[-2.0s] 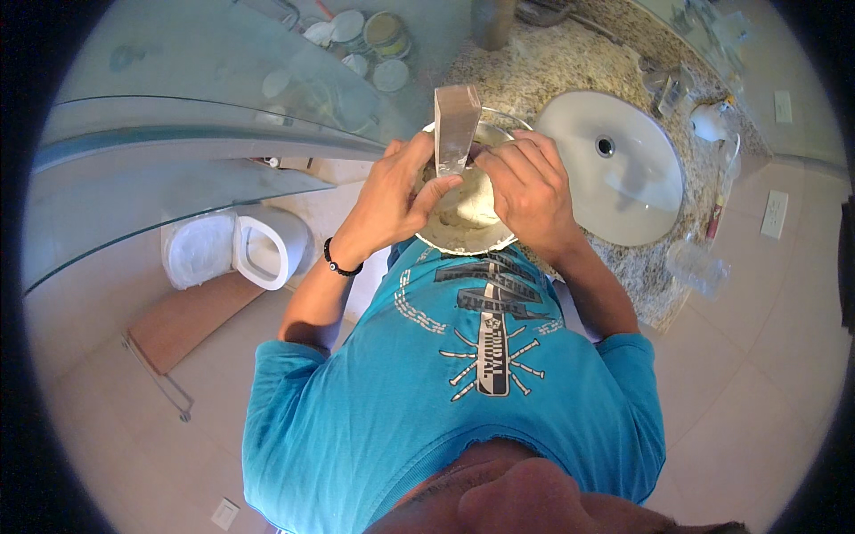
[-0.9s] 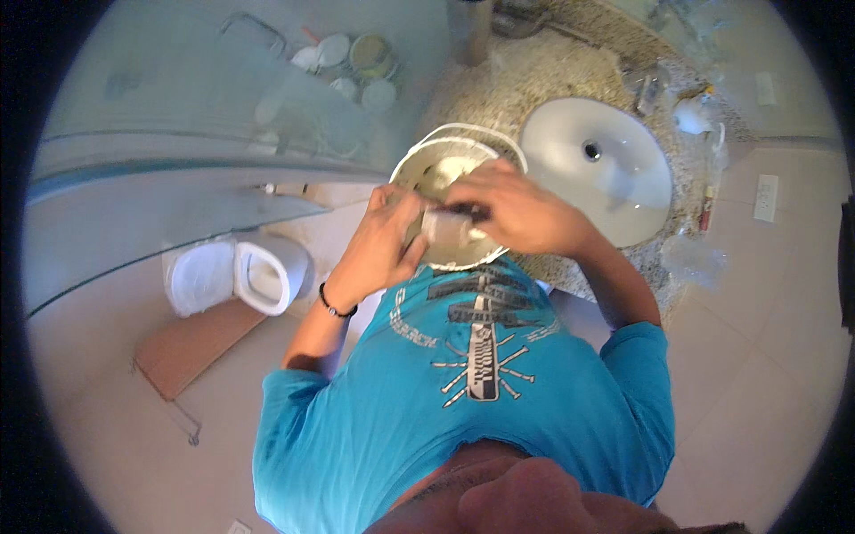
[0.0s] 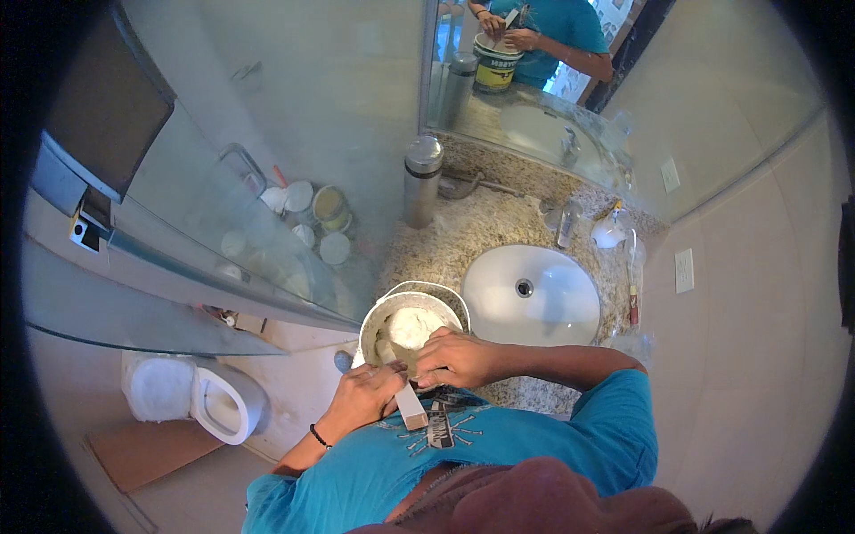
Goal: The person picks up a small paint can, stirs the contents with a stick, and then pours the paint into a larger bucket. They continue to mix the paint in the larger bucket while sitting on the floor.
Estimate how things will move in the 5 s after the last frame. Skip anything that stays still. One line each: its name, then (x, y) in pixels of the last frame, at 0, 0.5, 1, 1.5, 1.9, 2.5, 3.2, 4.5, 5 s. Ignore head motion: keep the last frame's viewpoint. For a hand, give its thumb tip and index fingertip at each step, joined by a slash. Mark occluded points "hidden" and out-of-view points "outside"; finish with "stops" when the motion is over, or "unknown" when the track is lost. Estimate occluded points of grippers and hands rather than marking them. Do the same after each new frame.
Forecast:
white paint bucket with handle: (410, 334) (403, 333) (408, 327) (411, 331) (415, 330) (419, 323) (422, 326) stops
wooden stirring stick: (406, 398) (407, 397) (403, 383) (413, 400) (424, 397) (405, 384) (424, 403) (389, 360) (385, 346)
dark paint-smeared scraper strip: (430, 387) (427, 379) (424, 371) (424, 382) (446, 375) (469, 314) (468, 314) (488, 256) (616, 303)
left hand: (393, 396)/(405, 378) (394, 393)/(399, 376) (402, 384)/(396, 361) (410, 395)/(408, 378) (418, 392)/(418, 377) (427, 388)/(412, 362) (424, 404)/(432, 375) (421, 360)/(411, 342) (402, 353)/(375, 326)
right hand: (424, 387)/(425, 383) (447, 380)/(449, 370) (424, 381)/(414, 370) (432, 385)/(437, 380) (464, 378)/(468, 371) (428, 383)/(428, 366) (446, 387)/(436, 386) (483, 265)/(466, 266) (678, 289)/(658, 279)

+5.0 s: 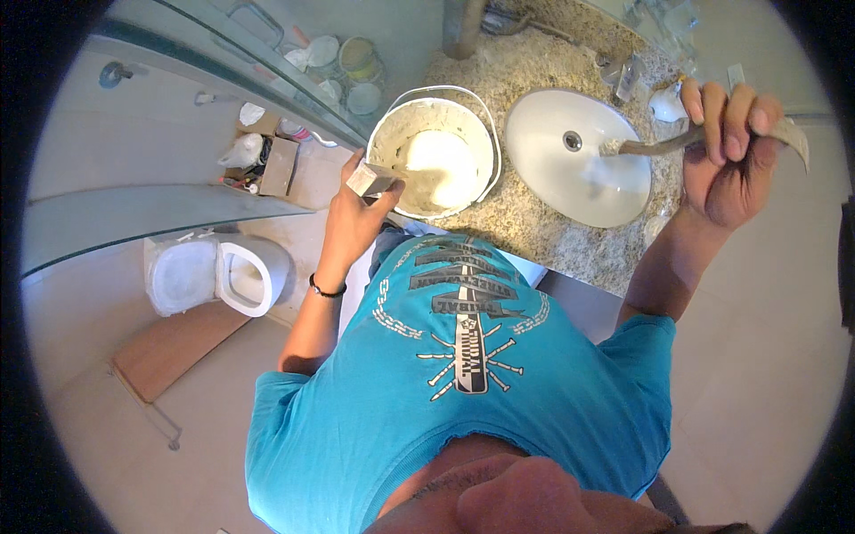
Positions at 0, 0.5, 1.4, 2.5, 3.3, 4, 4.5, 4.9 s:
white paint bucket with handle: (430, 158) (430, 183) (426, 242) (382, 528) outside outside outside outside
wooden stirring stick: (379, 180) (380, 207) (397, 238) outside outside outside outside outside
dark paint-smeared scraper strip: (695, 138) (654, 351) (381, 529) outside outside outside outside outside
left hand: (399, 188)/(371, 158) (391, 216)/(389, 176) (387, 231)/(411, 223) outside outside outside outside outside
right hand: (780, 152)/(758, 119) (701, 402)/(694, 385) outside outside outside outside outside outside

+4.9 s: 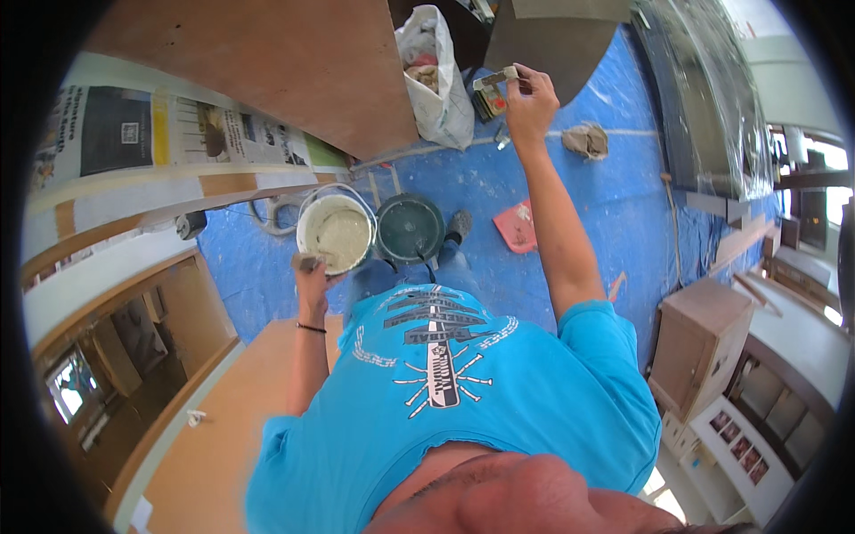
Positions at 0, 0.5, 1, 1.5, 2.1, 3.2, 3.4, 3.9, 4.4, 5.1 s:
white paint bucket with handle: (335, 234) (349, 265) (369, 247) (393, 227) (392, 229) (407, 226) stops
wooden stirring stick: (310, 263) (335, 301) (356, 312) (388, 280) (401, 245) (416, 223) stops
dark paint-smeared scraper strip: (500, 77) (439, 26) (414, 67) hidden hidden hidden hidden hidden hidden hidden
left hand: (325, 261)/(321, 248) (348, 296)/(344, 288) (375, 292)/(365, 286) (400, 263)/(386, 261) (408, 241)/(395, 245) (399, 89)/(375, 80) outside outside outside outside
right hand: (511, 76)/(515, 68) (446, 13)/(447, 7) (418, 78)/(416, 74) (493, 145)/(501, 145) (594, 177)/(595, 177) (487, 29)/(478, 29) outside unknown

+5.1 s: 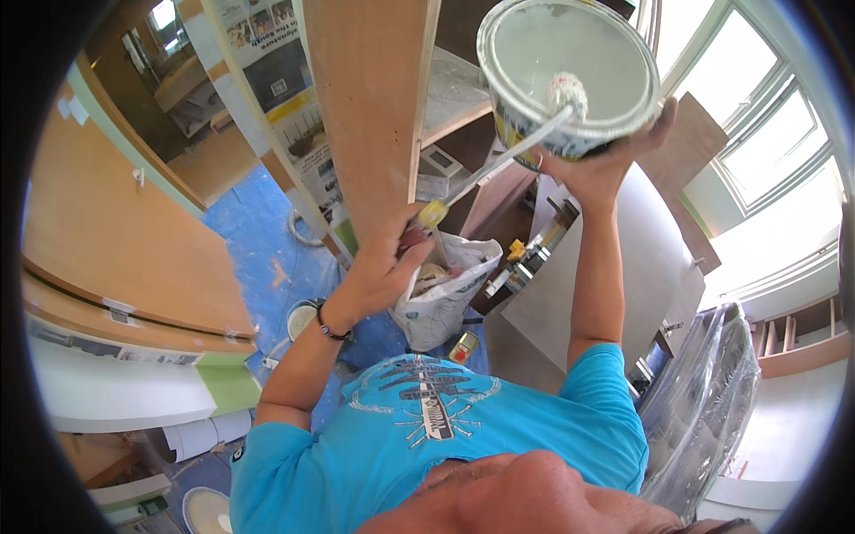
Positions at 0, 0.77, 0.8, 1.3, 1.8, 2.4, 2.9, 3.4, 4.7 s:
green and yellow paint can: (564, 87) (331, 308) (329, 312) (328, 333) (309, 320) (297, 315) (294, 309) (296, 309) (287, 315)
small paint roller with red handle: (474, 180) (338, 368) (337, 371) (319, 368) (298, 362) (293, 360) (291, 363) (290, 365) (303, 360)
left hand: (426, 243)/(421, 211) (332, 401)/(324, 390) (332, 403)/(324, 393) (331, 401)/(326, 398) (314, 388)/(315, 389) (308, 384)/(310, 386) (307, 388)/(309, 389) (307, 387)/(308, 389) (317, 382)/(319, 388)
right hand: (526, 144)/(665, 105) (400, 343)/(395, 255) (395, 345)/(382, 261) (365, 345)/(344, 286) (339, 327)/(321, 282) (327, 316)/(306, 283) (328, 310)/(299, 287) (329, 311)/(297, 292) (336, 311)/(295, 296)

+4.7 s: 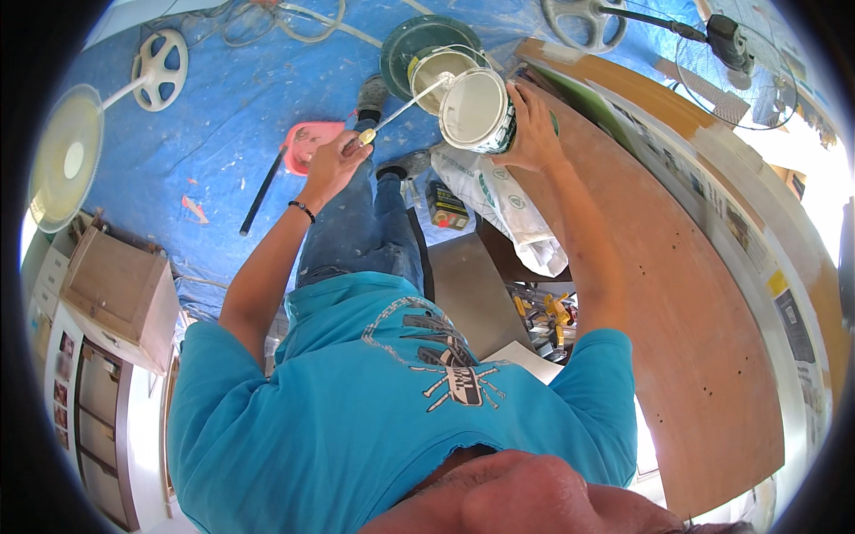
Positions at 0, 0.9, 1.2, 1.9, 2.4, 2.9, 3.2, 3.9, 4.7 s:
green and yellow paint can: (488, 113) (476, 111) (477, 122) (529, 211) (578, 332) (548, 370) (552, 381) (562, 393) (568, 404)
small paint roller with red handle: (397, 113) (382, 110) (387, 103) (402, 108) (421, 294) (553, 435) (546, 414) (550, 426) (560, 448)
left hand: (369, 148)/(359, 143) (362, 143)/(362, 151) (365, 140)/(372, 148) (355, 182)/(368, 175) (364, 372)/(368, 325) (517, 454)/(543, 447) (529, 418)/(549, 410) (541, 432)/(556, 424) (552, 452)/(563, 449)
right hand: (496, 155)/(511, 84) (494, 157)/(507, 86) (495, 166)/(511, 97) (492, 244)/(605, 234) (509, 347)/(617, 362) (494, 374)/(573, 395) (500, 381)/(563, 406) (509, 385)/(563, 419) (523, 392)/(566, 429)

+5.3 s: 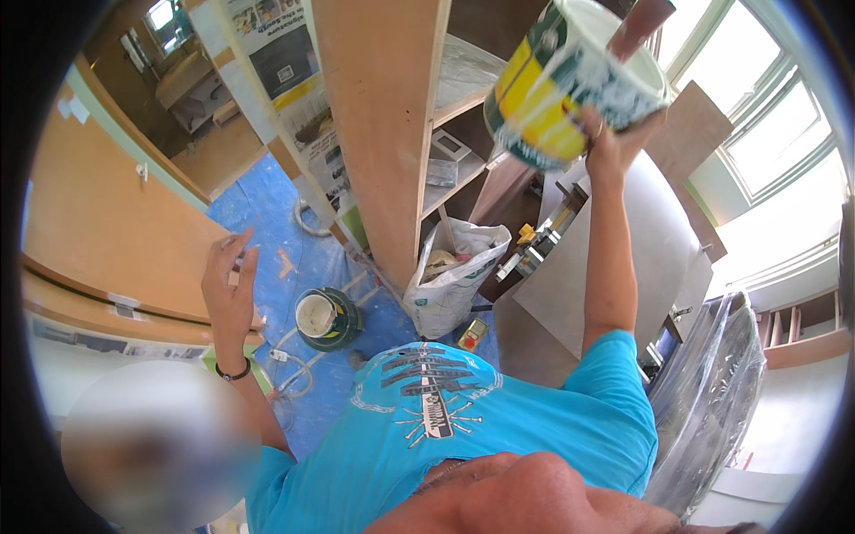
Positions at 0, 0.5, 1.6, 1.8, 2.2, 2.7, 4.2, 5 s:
green and yellow paint can: (572, 87) (518, 17) hidden hidden hidden hidden hidden hidden
small paint roller with red handle: (625, 43) outside hidden hidden hidden hidden hidden hidden
left hand: (253, 252)/(251, 232) (271, 357)/(267, 352) (350, 334)/(337, 322) (352, 323)/(348, 311) (321, 332)/(321, 332) (323, 344)/(319, 344) (329, 332)/(330, 332) (322, 337)/(318, 329)
right hand: (574, 110)/(650, 91) (513, 9)/outside (462, 219)/(468, 217) (417, 316)/(419, 305) (406, 359)/(412, 350) (342, 311)/(347, 305) (340, 308)/(346, 307) (341, 309)/(346, 316)

